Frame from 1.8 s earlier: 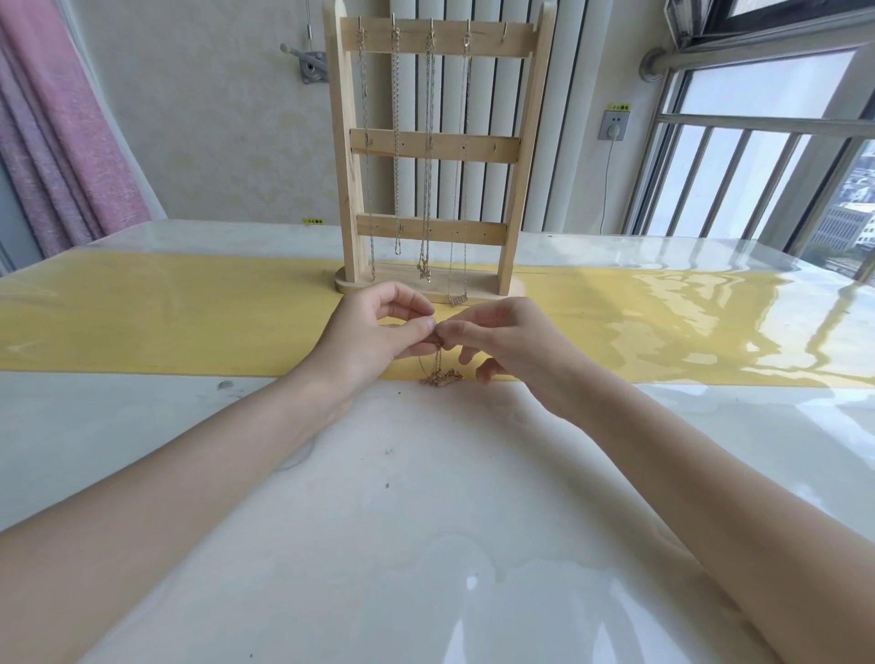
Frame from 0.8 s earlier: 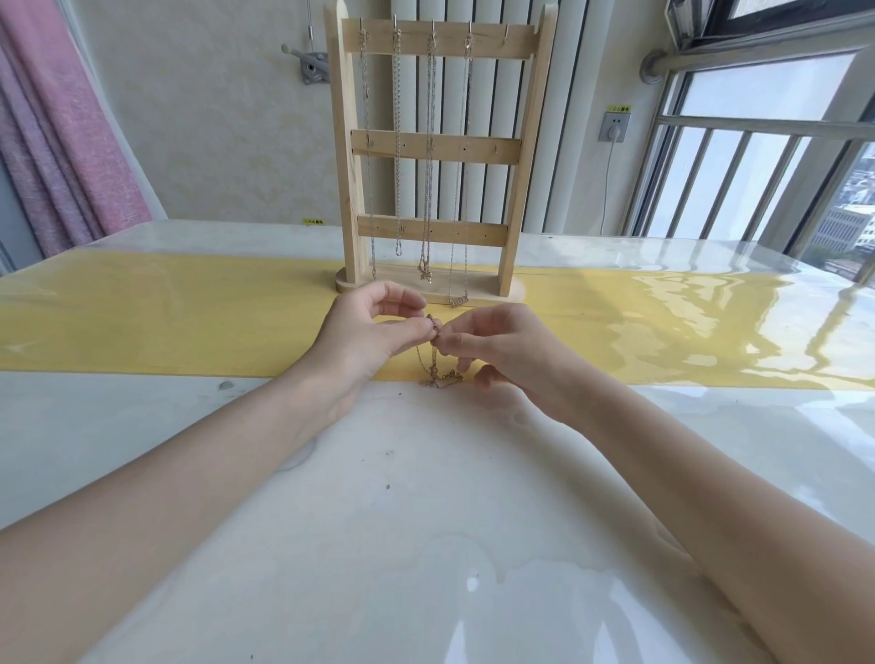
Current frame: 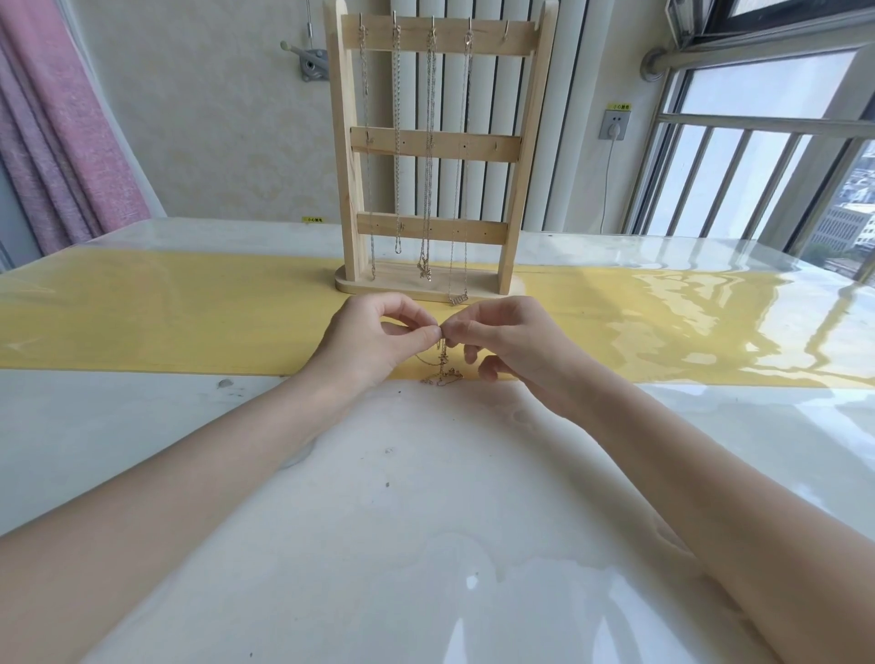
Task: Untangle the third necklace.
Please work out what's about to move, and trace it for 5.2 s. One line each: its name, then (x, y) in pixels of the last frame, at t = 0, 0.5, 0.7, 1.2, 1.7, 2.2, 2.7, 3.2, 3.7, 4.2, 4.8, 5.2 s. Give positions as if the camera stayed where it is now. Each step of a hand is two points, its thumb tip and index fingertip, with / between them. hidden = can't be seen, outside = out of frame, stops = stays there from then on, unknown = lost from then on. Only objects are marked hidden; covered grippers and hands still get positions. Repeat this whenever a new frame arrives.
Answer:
left hand: (443, 328)/(439, 327) (447, 326)/(443, 335) (440, 320)/(440, 327) (439, 312)/(435, 313) (445, 320)/(435, 312) (439, 319)/(427, 317) (438, 321)/(447, 317) (462, 337)/(457, 335) (461, 341)/(460, 331) (443, 323)/(433, 313) (448, 331)/(444, 315) (441, 340)/(440, 319)
right hand: (442, 331)/(442, 342) (450, 331)/(448, 343) (447, 326)/(448, 340) (447, 315)/(457, 336) (447, 318)/(454, 335) (436, 333)/(447, 345) (453, 332)/(468, 344) (450, 331)/(461, 343) (463, 317)/(470, 324) (440, 340)/(448, 349) (447, 341)/(458, 350) (448, 332)/(452, 337)

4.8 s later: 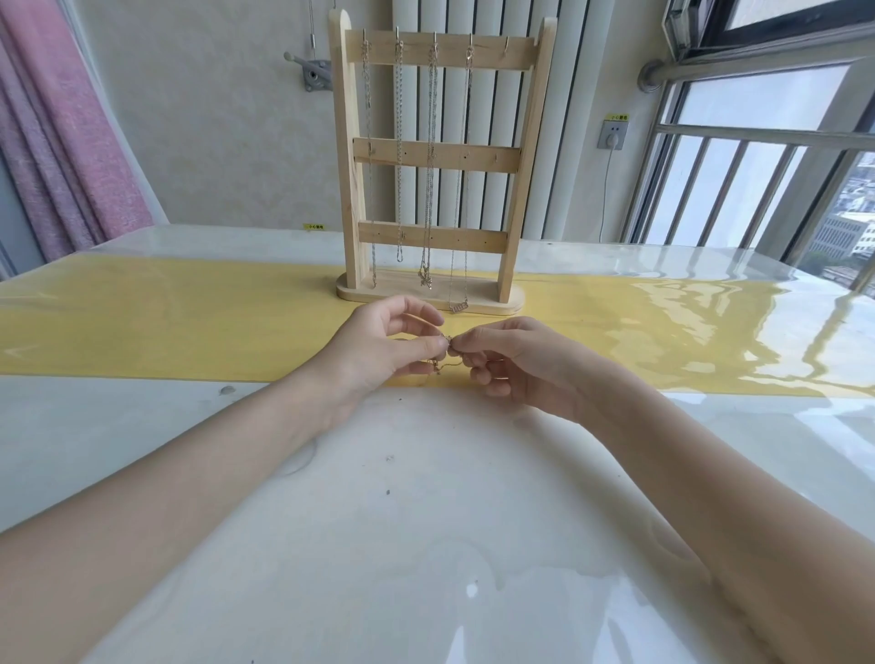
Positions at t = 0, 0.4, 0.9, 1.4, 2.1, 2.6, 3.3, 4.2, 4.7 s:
left hand: (448, 340)/(445, 324) (442, 348)/(441, 327) (435, 333)/(441, 324) (438, 339)/(444, 332) (427, 322)/(432, 317) (435, 338)/(443, 335) (431, 330)/(439, 331) (426, 333)/(430, 328) (445, 344)/(454, 345)
right hand: (448, 349)/(458, 359) (448, 341)/(452, 345) (444, 341)/(452, 348) (459, 311)/(459, 308) (439, 354)/(451, 357) (430, 359)/(454, 366) (439, 332)/(453, 373) (450, 304)/(454, 372) (454, 319)/(457, 371)

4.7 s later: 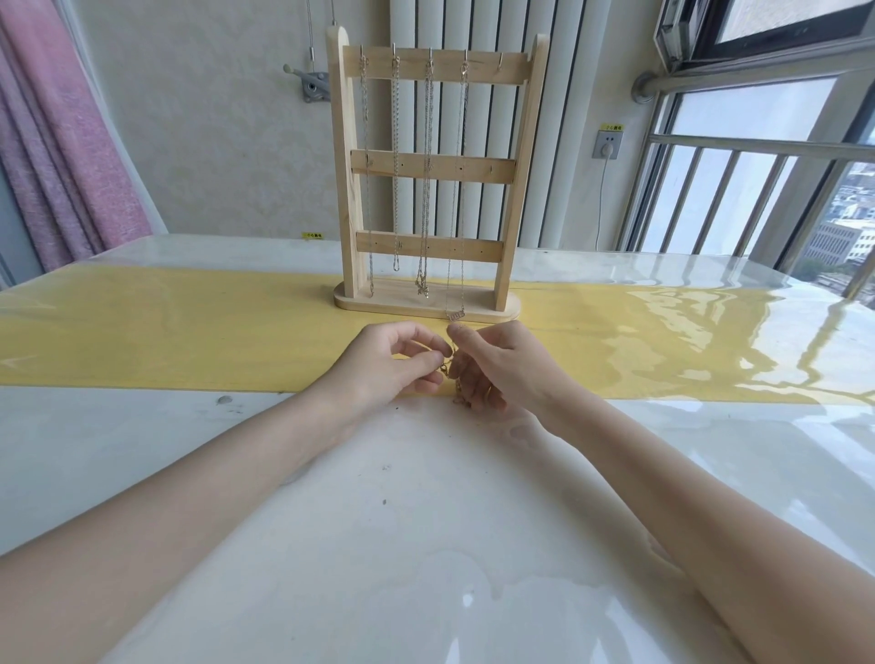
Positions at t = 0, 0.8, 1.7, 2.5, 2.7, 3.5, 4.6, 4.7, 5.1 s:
thin gold necklace: (450, 366) (455, 352) (466, 353) (479, 334) (457, 360) (437, 369) (440, 382) (434, 381) (434, 386)
left hand: (442, 353)/(450, 354) (424, 332)/(425, 327) (435, 345)/(441, 350) (474, 356)/(476, 361) (456, 336)/(457, 345) (442, 331)/(443, 350) (448, 352)/(438, 351) (440, 350)/(435, 348) (434, 351)/(430, 355)
right hand: (451, 328)/(454, 379) (491, 314)/(468, 343) (509, 286)/(454, 326) (472, 284)/(441, 336) (478, 306)/(459, 328) (434, 345)/(437, 347) (444, 336)/(449, 344) (448, 326)/(452, 334) (436, 355)/(436, 359)

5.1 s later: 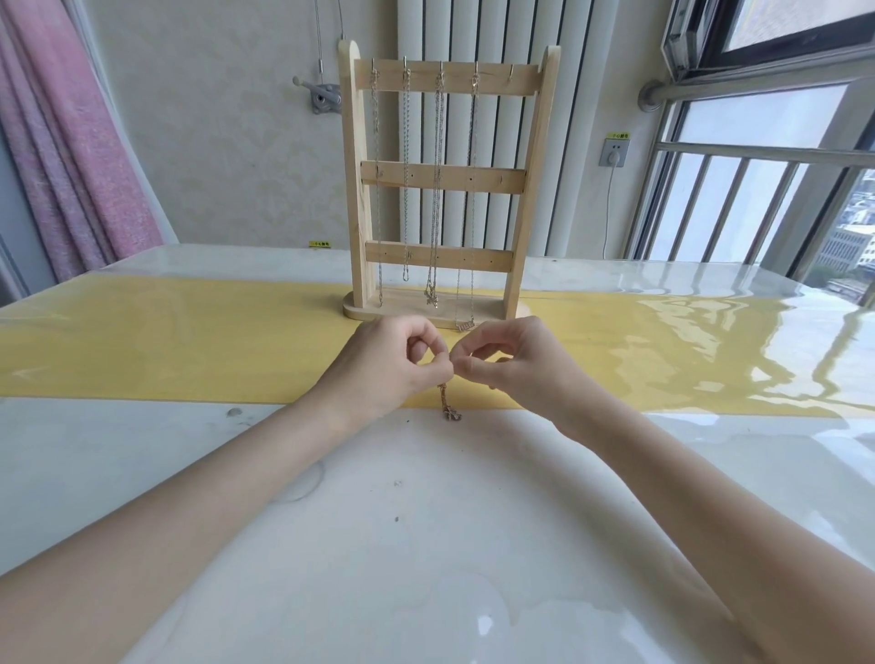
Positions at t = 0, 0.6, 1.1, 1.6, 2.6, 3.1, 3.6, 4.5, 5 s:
thin gold necklace: (446, 398) (448, 406) (452, 401) (457, 362) (460, 368) (461, 375) (457, 383) (463, 361) (464, 366)
left hand: (446, 363)/(442, 367) (449, 374)/(442, 376) (451, 398)/(431, 396) (419, 320)/(418, 326) (440, 341)/(428, 335) (442, 338)/(434, 326) (431, 352)/(419, 345) (447, 378)/(453, 357) (449, 327)/(452, 337)
right hand: (448, 367)/(449, 371) (449, 377)/(452, 382) (452, 397)/(454, 397) (473, 349)/(482, 357) (482, 342)/(493, 342) (463, 354)/(474, 361) (456, 346)/(469, 358) (481, 314)/(490, 328) (471, 322)/(480, 331)

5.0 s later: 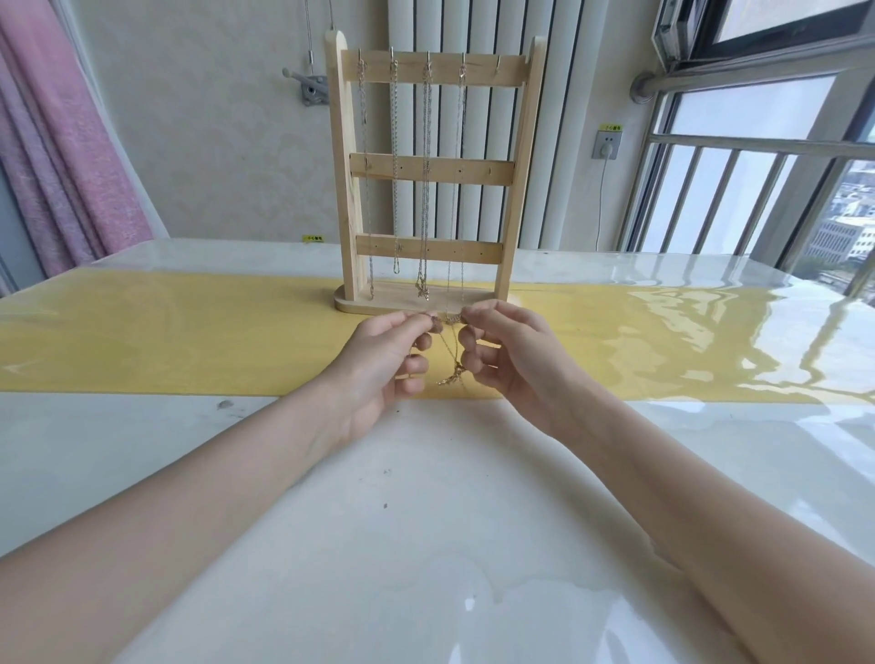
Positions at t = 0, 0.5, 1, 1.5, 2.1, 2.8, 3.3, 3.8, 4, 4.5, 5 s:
thin gold necklace: (453, 356) (447, 355) (449, 339) (448, 340) (451, 354) (445, 355) (445, 361) (445, 358) (440, 356) (451, 365) (451, 374)
left hand: (438, 318)/(441, 327) (426, 299)/(443, 345) (407, 309)/(425, 348) (421, 309)/(435, 341) (446, 332)/(449, 333) (444, 325)/(446, 333) (443, 332)/(446, 343) (445, 322)/(449, 333) (435, 317)/(437, 328) (445, 330)/(448, 342) (452, 330)/(464, 351)
right hand: (459, 313)/(468, 321) (460, 314)/(476, 322) (460, 318)/(478, 331) (453, 331)/(459, 340) (447, 333)/(457, 345) (445, 330)/(447, 332) (443, 346)/(452, 346) (445, 349)/(450, 349) (446, 325)/(454, 333) (446, 344)/(454, 348) (448, 340)/(460, 343)

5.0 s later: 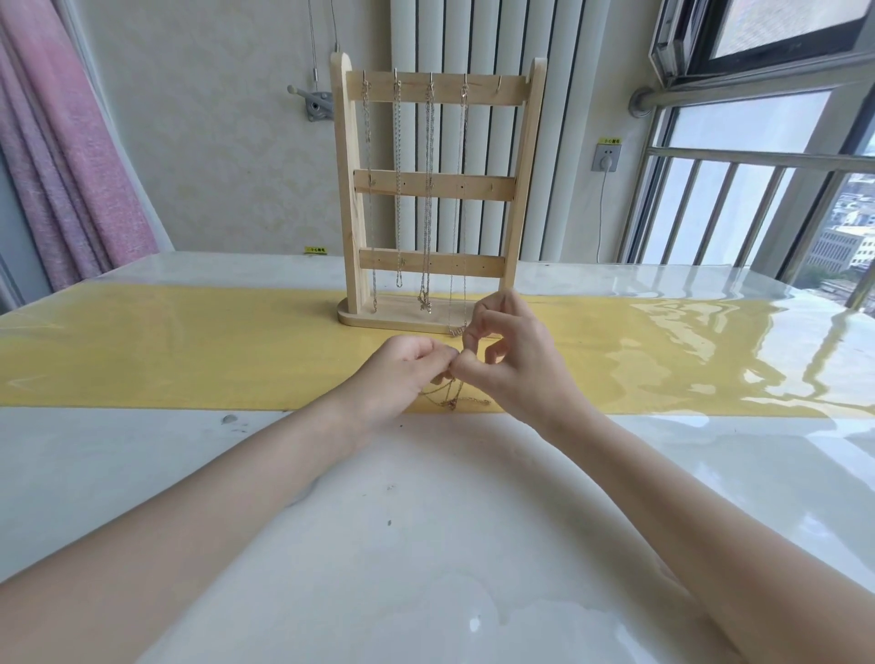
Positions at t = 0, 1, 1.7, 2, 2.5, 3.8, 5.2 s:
left hand: (454, 345)/(466, 366) (462, 343)/(478, 336) (456, 347)/(455, 345) (463, 361)/(460, 361) (470, 375)/(463, 375) (451, 359)/(454, 361) (450, 367)/(438, 351)
right hand: (451, 354)/(463, 357) (460, 352)/(458, 350) (455, 345)/(456, 357) (451, 364)/(450, 373) (456, 379)/(460, 398) (454, 354)/(463, 363) (458, 342)/(477, 320)

